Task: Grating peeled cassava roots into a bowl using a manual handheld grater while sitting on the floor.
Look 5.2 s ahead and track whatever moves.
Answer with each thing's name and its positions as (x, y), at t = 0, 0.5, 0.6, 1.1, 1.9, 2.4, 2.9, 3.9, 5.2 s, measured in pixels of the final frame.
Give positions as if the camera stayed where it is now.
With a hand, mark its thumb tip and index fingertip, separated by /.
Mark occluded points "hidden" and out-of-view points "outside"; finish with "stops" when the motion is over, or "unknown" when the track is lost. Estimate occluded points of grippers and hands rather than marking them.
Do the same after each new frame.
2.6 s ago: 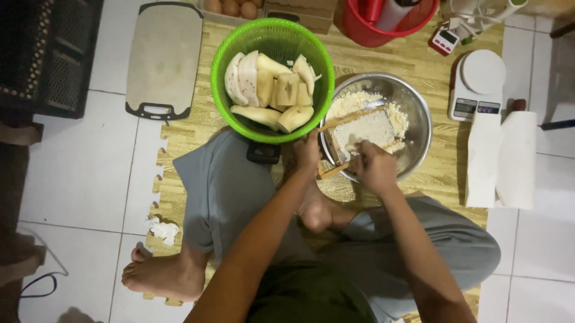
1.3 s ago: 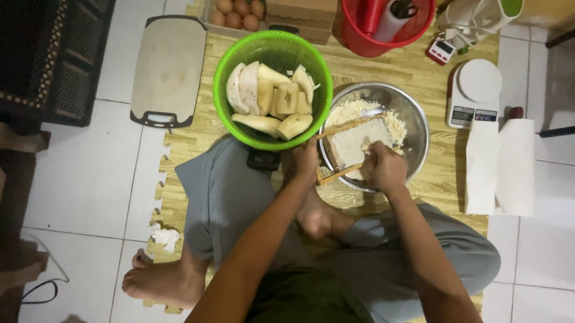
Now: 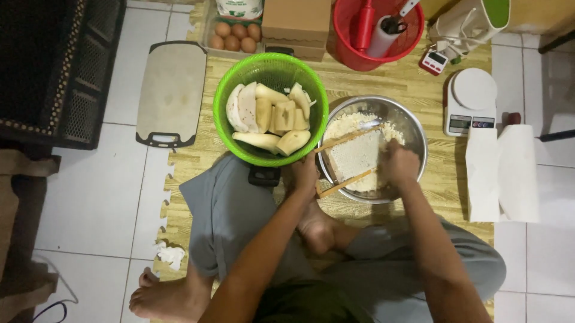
small peeled cassava piece: hidden (365, 148) (377, 143) (348, 150) (358, 153) (350, 160) (387, 150) (350, 162) (359, 156)
right hand: (381, 156)/(389, 150) (367, 156)/(370, 150) (378, 149)/(378, 144) (352, 157)/(352, 151) (360, 161)/(363, 157) (354, 173)/(353, 161) (388, 157)/(392, 150) (356, 173)/(355, 165) (365, 168)/(364, 156)

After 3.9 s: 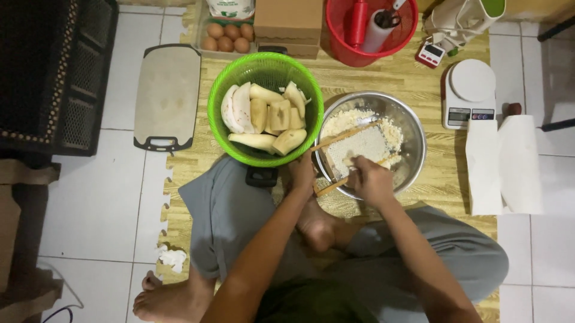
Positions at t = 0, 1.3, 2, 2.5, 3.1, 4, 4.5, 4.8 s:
small peeled cassava piece: (349, 161) (358, 155) (341, 162) (369, 146) (367, 147) (341, 159) (366, 158) (369, 152)
right hand: (356, 172)/(354, 164) (365, 166)/(363, 154) (347, 171)/(343, 160) (373, 164)/(375, 148) (371, 162)/(371, 145) (347, 172)/(344, 156) (371, 170)/(370, 155) (372, 164)/(373, 152)

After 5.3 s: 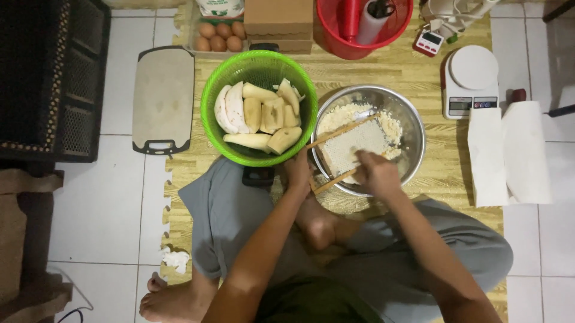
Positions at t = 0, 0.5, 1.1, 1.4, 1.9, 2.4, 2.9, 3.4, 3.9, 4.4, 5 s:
small peeled cassava piece: (354, 155) (340, 158) (338, 152) (366, 138) (348, 144) (385, 126) (373, 127) (361, 145) (355, 156) (356, 161) (412, 161)
right hand: (355, 178)/(359, 154) (347, 174)/(343, 156) (346, 161)/(340, 149) (370, 148)/(369, 139) (351, 153)/(347, 139) (387, 136)/(388, 126) (375, 135)/(376, 126) (367, 156)/(365, 142) (355, 169)/(354, 153) (359, 172)/(356, 158) (433, 166)/(420, 162)

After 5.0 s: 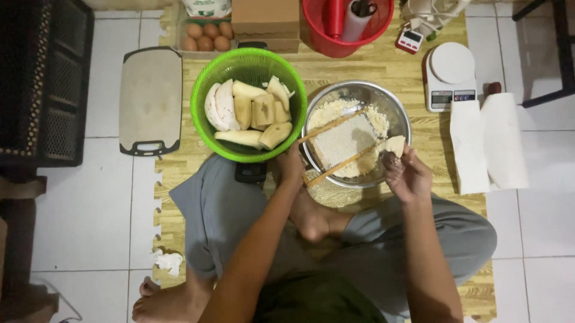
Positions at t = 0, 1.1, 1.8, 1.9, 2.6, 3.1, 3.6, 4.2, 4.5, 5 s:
small peeled cassava piece: (394, 145) (395, 145) (390, 147) (389, 147) (386, 145) (383, 145) (381, 146) (386, 150) (389, 151) (393, 151)
left hand: (288, 132)/(290, 143) (296, 138)/(299, 149) (297, 139)/(300, 150) (298, 140)/(300, 151) (296, 139)/(298, 152) (296, 139)/(297, 151) (296, 140)/(297, 150) (296, 140)/(297, 150) (296, 139)/(299, 149) (299, 140)/(302, 151)
right hand: (414, 149)/(402, 146) (401, 152)/(396, 146) (388, 155)/(387, 140) (389, 154)/(387, 141) (386, 151)/(385, 144) (380, 150)/(381, 135) (377, 149)/(381, 138) (374, 159)/(381, 141) (379, 166)/(384, 142) (376, 165)/(384, 151)

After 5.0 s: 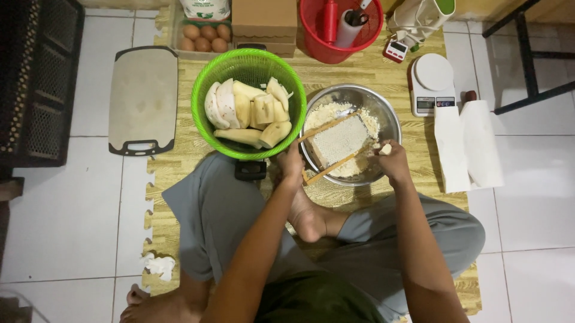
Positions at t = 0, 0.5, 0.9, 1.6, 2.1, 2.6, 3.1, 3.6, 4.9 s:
small peeled cassava piece: (385, 149) (389, 149) (388, 143) (382, 140) (384, 137) (368, 139) (362, 125) (292, 86) (283, 93)
tapered peeled cassava chunk: (279, 92) (279, 92) (279, 92) (279, 92) (279, 92) (279, 92) (279, 92) (279, 92) (297, 88)
right hand: (369, 163)/(377, 150) (371, 158)/(382, 149) (382, 149)/(386, 145) (387, 143)/(388, 134) (389, 139)/(388, 128) (377, 139)/(378, 131) (367, 121)/(367, 117) (294, 81)/(297, 75) (315, 97)/(309, 85)

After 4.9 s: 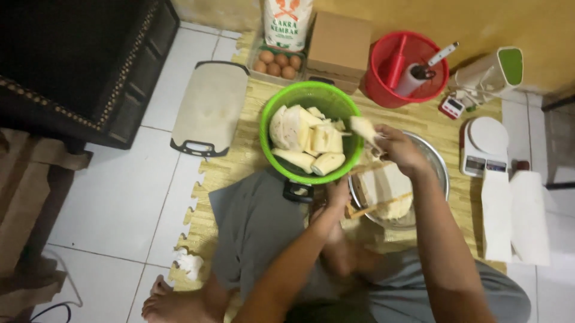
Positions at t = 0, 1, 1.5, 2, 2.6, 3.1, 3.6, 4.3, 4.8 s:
wooden-framed metal grater: (377, 187) (378, 187) (380, 189) (379, 188) (386, 191) (391, 199) (388, 203) (384, 199) (382, 203)
tapered peeled cassava chunk: (363, 128) (403, 182) (392, 191) (393, 184) (409, 167) (410, 183) (394, 208) (398, 186) (398, 175)
left hand: (345, 171)/(344, 177) (343, 176)/(342, 186) (342, 180)/(342, 189) (345, 180)/(348, 191) (350, 189)/(359, 205) (359, 205)/(356, 218) (352, 209)/(351, 224) (350, 204)/(353, 218) (350, 207)/(351, 223)
right hand: (376, 139)/(372, 127) (401, 191)/(406, 188) (389, 209)/(397, 200) (397, 192)/(402, 188) (410, 174)/(416, 172) (407, 193)/(414, 191) (399, 224)/(403, 218) (406, 188)/(410, 186) (396, 186)/(404, 174)

